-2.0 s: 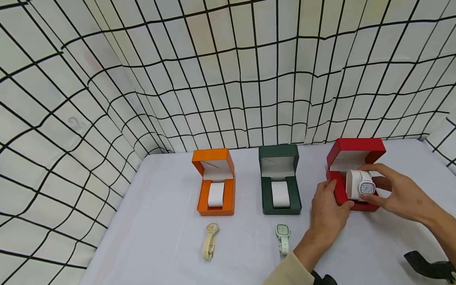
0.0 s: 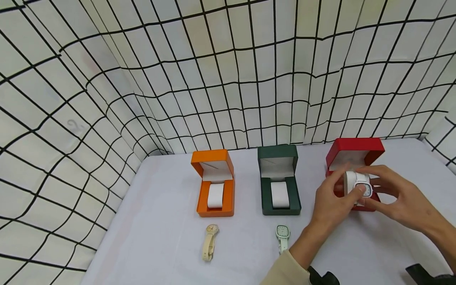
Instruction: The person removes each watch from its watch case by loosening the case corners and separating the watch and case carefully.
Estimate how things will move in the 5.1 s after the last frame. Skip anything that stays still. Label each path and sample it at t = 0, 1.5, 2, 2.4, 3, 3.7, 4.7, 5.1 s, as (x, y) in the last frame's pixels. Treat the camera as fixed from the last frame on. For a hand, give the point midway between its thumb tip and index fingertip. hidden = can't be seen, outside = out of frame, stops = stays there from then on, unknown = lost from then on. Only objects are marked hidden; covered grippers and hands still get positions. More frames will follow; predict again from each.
white square-faced wristwatch: (363, 188) (365, 197) (366, 198) (367, 197) (366, 197) (367, 198) stops
white watch cushion: (355, 184) (352, 195) stops
left hand: (347, 176) (349, 190) (346, 187) (342, 185) stops
right hand: (348, 186) (348, 194) (347, 193) (348, 193) (349, 193) (348, 194) (355, 187) (358, 192)

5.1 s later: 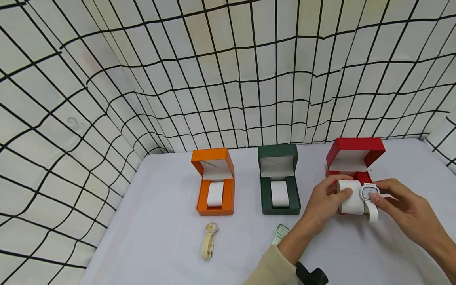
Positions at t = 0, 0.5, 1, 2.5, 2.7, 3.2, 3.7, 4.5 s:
white square-faced wristwatch: (370, 198) (373, 202) (373, 213) (367, 235) stops
white watch cushion: (351, 197) (350, 194) (346, 191) (351, 193) (352, 194) (355, 193) (355, 190) (358, 183)
right hand: (358, 192) (363, 193) (362, 202) (353, 222) (354, 223) (359, 209) (352, 199) (354, 190)

